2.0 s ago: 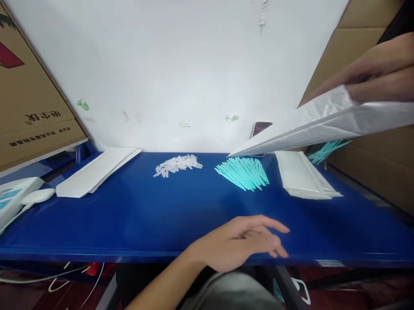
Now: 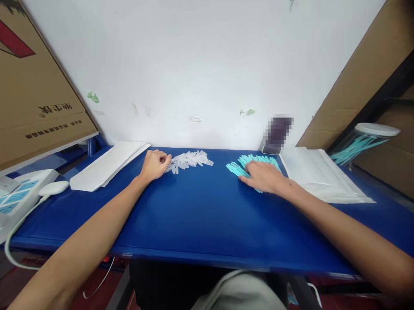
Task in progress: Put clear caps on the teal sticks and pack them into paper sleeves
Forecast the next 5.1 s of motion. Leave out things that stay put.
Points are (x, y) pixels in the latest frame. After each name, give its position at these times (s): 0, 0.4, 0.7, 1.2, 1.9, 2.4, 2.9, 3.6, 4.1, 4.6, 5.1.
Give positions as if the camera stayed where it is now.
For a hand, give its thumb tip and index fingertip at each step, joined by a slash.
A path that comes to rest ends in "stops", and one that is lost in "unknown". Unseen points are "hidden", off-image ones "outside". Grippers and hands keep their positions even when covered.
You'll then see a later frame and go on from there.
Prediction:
bunch of teal sticks: (238, 171) (220, 190) (219, 200) (218, 200) (219, 203) (219, 203) (219, 205) stops
left hand: (172, 156)/(166, 167) (187, 164)/(190, 167) (191, 167)/(185, 178) (206, 220)/(218, 179) (204, 184)/(207, 179) (206, 188)/(208, 178) (206, 190)/(208, 178) (206, 189)/(208, 177) (204, 182)/(207, 176) (205, 183)/(208, 177) (208, 186)/(211, 179)
right hand: (240, 175)/(250, 178) (224, 197)/(227, 193) (223, 196)/(225, 190) (223, 203)/(217, 190) (224, 199)/(218, 188) (224, 199)/(216, 188) (225, 196)/(217, 187) (225, 196)/(217, 187) (227, 189)/(221, 184) (227, 195)/(220, 185) (229, 187)/(225, 179)

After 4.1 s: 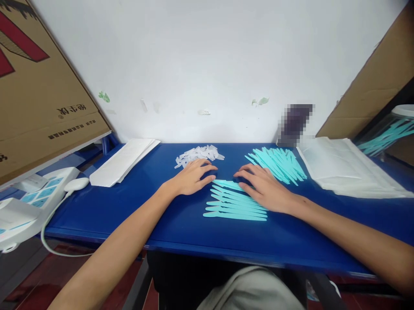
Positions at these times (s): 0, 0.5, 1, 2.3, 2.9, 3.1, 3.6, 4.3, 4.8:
teal stick: hidden hidden hidden (247, 177) (249, 172) (249, 172) (250, 167) (247, 169) (242, 177)
clear cap: hidden hidden hidden hidden hidden hidden (214, 165) (226, 161) hidden
left hand: (216, 177)/(218, 170) (217, 177)/(219, 171) (220, 180)/(223, 173) (211, 161)/(213, 158) (215, 168)/(217, 166) (214, 169)/(216, 169) (212, 168)/(215, 168) (227, 160)/(223, 160) (212, 164)/(216, 158)
right hand: (240, 183)/(233, 178) (240, 189)/(232, 179) (243, 181)/(237, 173) (255, 181)/(254, 186) (256, 172)/(258, 179) (257, 171)/(259, 179) (259, 169)/(260, 175) (254, 171)/(256, 176) (246, 176)/(246, 178)

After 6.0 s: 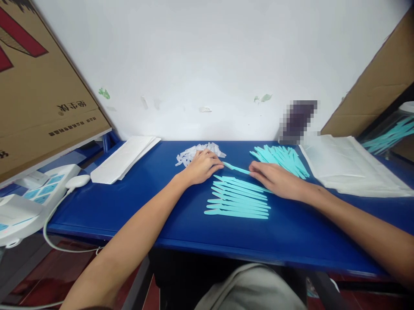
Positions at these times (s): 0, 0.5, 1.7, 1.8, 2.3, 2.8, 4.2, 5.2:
teal stick: hidden (247, 184) (244, 171) stops
teal stick: hidden hidden hidden hidden hidden hidden (238, 183) (249, 167)
clear cap: hidden hidden (211, 162) (214, 164) (223, 169) (229, 168) (225, 165) (225, 165)
left hand: (223, 166)/(222, 168) (223, 160)/(223, 163) (208, 164)/(207, 166) (210, 166)/(210, 167) (219, 171)/(221, 173) (228, 169)/(228, 171) (213, 164)/(213, 163) (216, 162)/(216, 161)
right hand: (251, 172)/(256, 177) (252, 166)/(256, 171) (255, 176)/(256, 179) (253, 173)/(253, 175) (252, 173)/(255, 179) (251, 172)/(251, 177) (245, 185)/(245, 183) (254, 172)/(258, 176)

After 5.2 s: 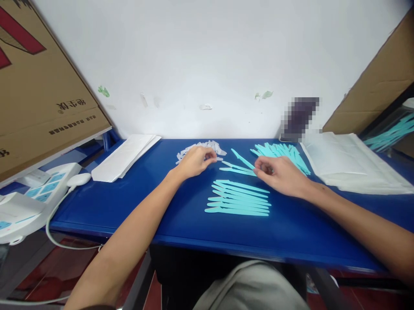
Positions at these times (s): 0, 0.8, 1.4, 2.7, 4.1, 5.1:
teal stick: hidden hidden (243, 186) (243, 161) (247, 157) (243, 169)
clear cap: hidden hidden hidden (219, 151) (224, 154) (225, 162)
left hand: (216, 160)/(217, 159) (217, 160)/(217, 160) (223, 163)/(225, 162) (216, 150)/(216, 147) (224, 149)/(221, 153) (204, 157)/(203, 158)
right hand: (254, 170)/(259, 174) (254, 166)/(255, 170) (252, 171)/(252, 173) (255, 166)/(253, 166) (260, 162)/(255, 160) (250, 172)/(249, 172)

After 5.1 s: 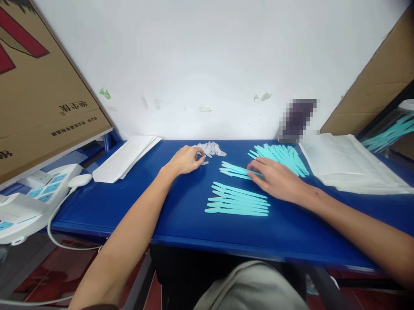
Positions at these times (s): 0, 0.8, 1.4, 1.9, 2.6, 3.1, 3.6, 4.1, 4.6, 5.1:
teal stick: (239, 190) (244, 180) (242, 174) (244, 170) hidden hidden hidden hidden hidden hidden
teal stick: hidden (239, 195) (239, 195) (239, 195) (239, 195) (242, 187) (244, 177) (243, 170) (243, 170) (242, 175)
clear cap: (205, 163) (219, 167) (222, 170) (225, 164) hidden hidden hidden hidden hidden hidden
clear cap: hidden hidden hidden hidden hidden (211, 168) (211, 165) (221, 162) (223, 163) (228, 171)
left hand: (204, 158)/(203, 159) (213, 168)/(216, 169) (220, 170)/(222, 170) (224, 168)/(226, 169) (199, 156)/(201, 154) (207, 167)/(212, 169) (211, 166)/(214, 167) (220, 162)/(221, 161) (220, 162)/(219, 162) (229, 171)/(228, 171)
right hand: (249, 173)/(249, 172) (254, 186)/(258, 189) (254, 178)/(257, 181) (255, 177)/(258, 181) (245, 193)/(249, 192) (253, 193)/(253, 193) (255, 186)/(260, 189) (257, 179)/(260, 182) (257, 177)/(261, 181) (253, 180)/(255, 183)

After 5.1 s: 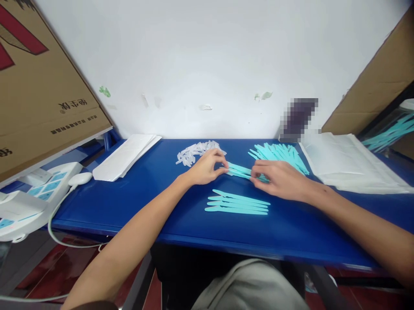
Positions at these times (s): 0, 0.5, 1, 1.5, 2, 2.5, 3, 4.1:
teal stick: (243, 174) (238, 175) (234, 178) stops
teal stick: (239, 196) (239, 196) (239, 196) (241, 192) (248, 172) (243, 164) (244, 166) (237, 170)
clear cap: hidden hidden hidden hidden (208, 145) (220, 151) (227, 158) hidden
left hand: (229, 170)/(228, 170) (200, 153)/(202, 152) (204, 159)/(208, 158) (204, 161)/(209, 159) (209, 149)/(213, 146) (220, 149)/(219, 148) (226, 155)/(225, 155) (206, 158)/(211, 157)
right hand: (253, 179)/(255, 182) (244, 178)/(241, 171) (244, 185)/(245, 178) (251, 197)/(256, 198) (253, 179)/(258, 181) (251, 170)/(252, 172) (252, 169)/(252, 172) (246, 198)/(247, 197)

